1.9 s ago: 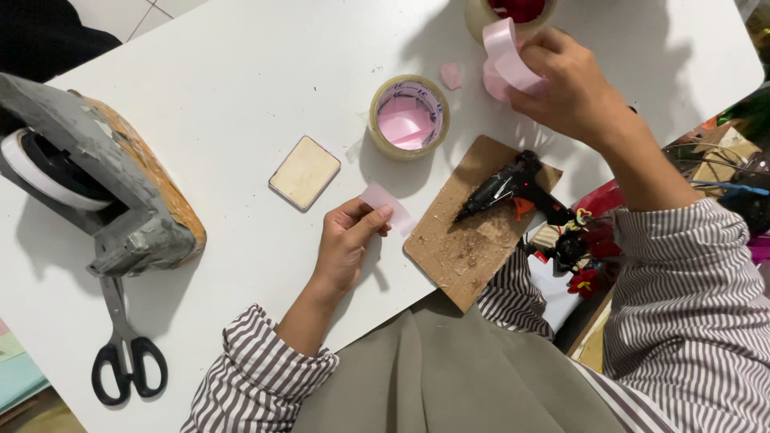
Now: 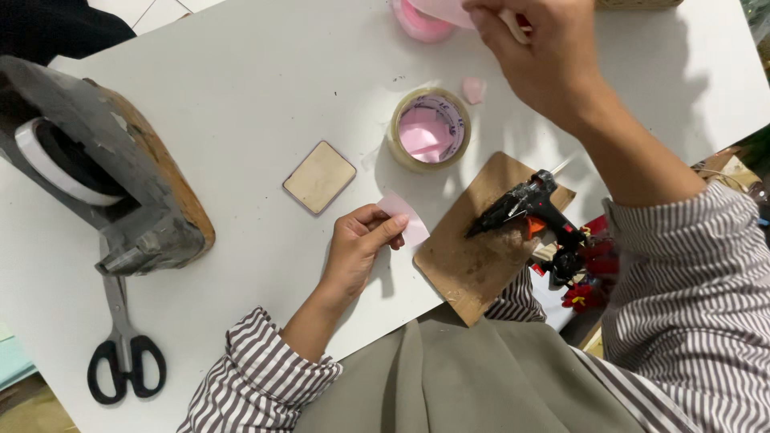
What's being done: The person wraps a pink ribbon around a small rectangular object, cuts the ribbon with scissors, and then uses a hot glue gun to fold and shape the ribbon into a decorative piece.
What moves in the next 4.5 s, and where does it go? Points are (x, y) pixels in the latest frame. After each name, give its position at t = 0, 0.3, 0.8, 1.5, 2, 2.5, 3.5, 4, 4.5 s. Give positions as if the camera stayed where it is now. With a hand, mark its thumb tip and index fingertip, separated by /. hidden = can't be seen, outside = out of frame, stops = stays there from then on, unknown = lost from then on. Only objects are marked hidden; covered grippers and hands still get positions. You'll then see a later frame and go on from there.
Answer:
pink ribbon roll: (426, 16) (437, 40) (437, 40) hidden hidden hidden hidden hidden hidden
short pink ribbon piece: (404, 219) (404, 218) (421, 232) (432, 244) (451, 261) (460, 270) (453, 264) stops
black hot glue gun: (525, 203) (525, 203) (524, 203) (515, 226) (572, 260) (549, 265) (549, 273) (535, 284) (551, 266)
left hand: (405, 220)/(407, 220) (406, 219)/(408, 213) (420, 231)/(415, 234) (427, 242)/(426, 240) (446, 258)/(445, 264) (455, 268)/(454, 272) (449, 262)/(448, 270) stops
right hand: (488, 13)/(481, 21) (556, 114)/(575, 118) (535, 222)/(552, 189) (521, 235)/(542, 222) (560, 282)/(560, 266) (533, 287)/(539, 267) (534, 299)/(538, 276) (528, 312)/(532, 286) (544, 292)/(541, 270)

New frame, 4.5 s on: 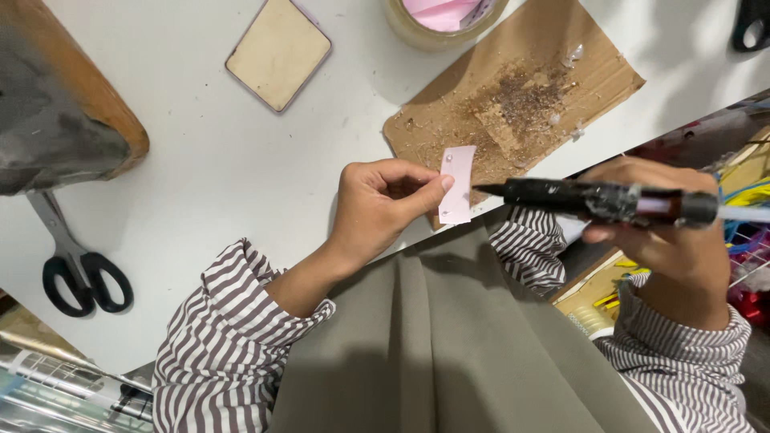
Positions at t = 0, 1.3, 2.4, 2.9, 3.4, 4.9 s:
short pink ribbon piece: (456, 185) (455, 257) (458, 245) (462, 197) (458, 187) (457, 197)
black hot glue gun: (602, 202) (571, 92) stops
left hand: (450, 182)/(446, 191) (466, 234)/(471, 233) (467, 223)/(474, 221) (449, 197)/(456, 198) (452, 195)/(454, 183) (446, 197)/(456, 187)
right hand: (580, 233)/(582, 201) (486, 230)/(479, 223) (475, 215)/(481, 219) (576, 254)/(551, 240) (472, 215)/(477, 218) (477, 215)/(484, 214)

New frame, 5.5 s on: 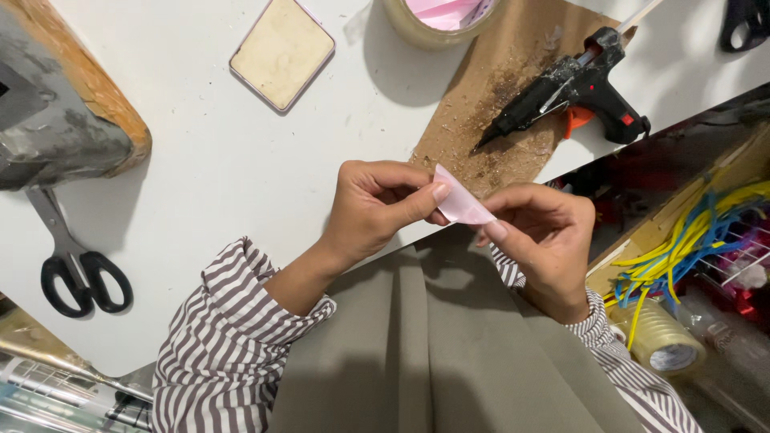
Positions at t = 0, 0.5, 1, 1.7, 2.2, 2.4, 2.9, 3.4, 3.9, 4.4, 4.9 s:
short pink ribbon piece: (460, 200) (457, 176) (448, 168) (452, 169) (450, 170) (450, 171) (449, 166) (449, 166) (451, 175) (466, 211) (455, 219)
black hot glue gun: (565, 88) (565, 88) (562, 92) (586, 185) (567, 168) (567, 168) (563, 189) (563, 183) (564, 78) (567, 68) (567, 68)
left hand: (442, 193)/(445, 188) (446, 187)/(451, 173) (439, 172)/(442, 157) (443, 170)/(445, 153) (442, 170)/(446, 155) (441, 170)/(446, 154) (442, 168)/(444, 154) (443, 169)/(445, 153) (441, 174)/(445, 159) (458, 208)/(466, 195) (458, 205)/(463, 202)
right hand: (489, 226)/(484, 207) (476, 214)/(480, 209) (574, 113)/(605, 85) (561, 212)/(573, 179) (544, 194)/(566, 177) (544, 193)/(570, 183) (547, 220)/(560, 192) (547, 214)/(565, 195) (594, 87)/(613, 87) (481, 184)/(488, 169) (469, 193)/(475, 193)

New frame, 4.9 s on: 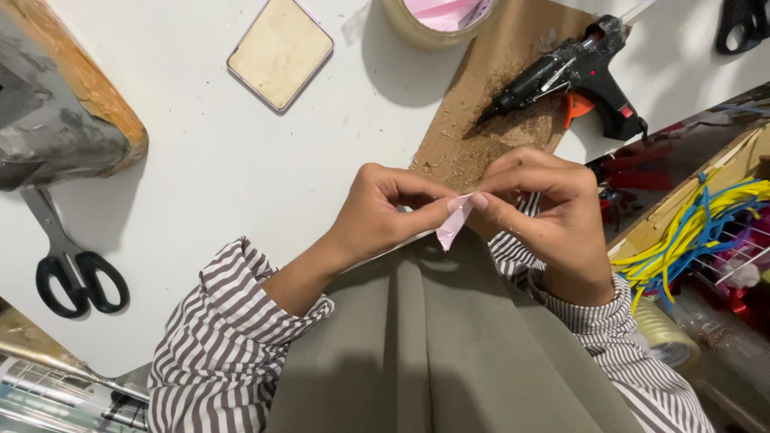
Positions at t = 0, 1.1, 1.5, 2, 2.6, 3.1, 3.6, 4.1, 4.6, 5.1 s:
short pink ribbon piece: (455, 220) (452, 222) (457, 208) (458, 188) (460, 175) (458, 186) (464, 185) (472, 187) (478, 183) (463, 195)
left hand: (458, 206)/(463, 203) (458, 202)/(464, 210) (462, 212)/(463, 208) (446, 189)/(453, 184) (451, 193)/(456, 179) (453, 202)/(457, 187) (453, 202)/(458, 192) (455, 199)/(452, 200) (465, 216)/(458, 197) (449, 202)/(444, 205)
right hand: (469, 194)/(475, 194) (461, 206)/(461, 189) (471, 202)/(479, 202) (547, 180)/(567, 151) (463, 198)/(465, 208) (468, 201)/(474, 196) (463, 194)/(476, 176) (464, 210)/(470, 193) (473, 193)/(481, 197) (478, 201)/(477, 186)

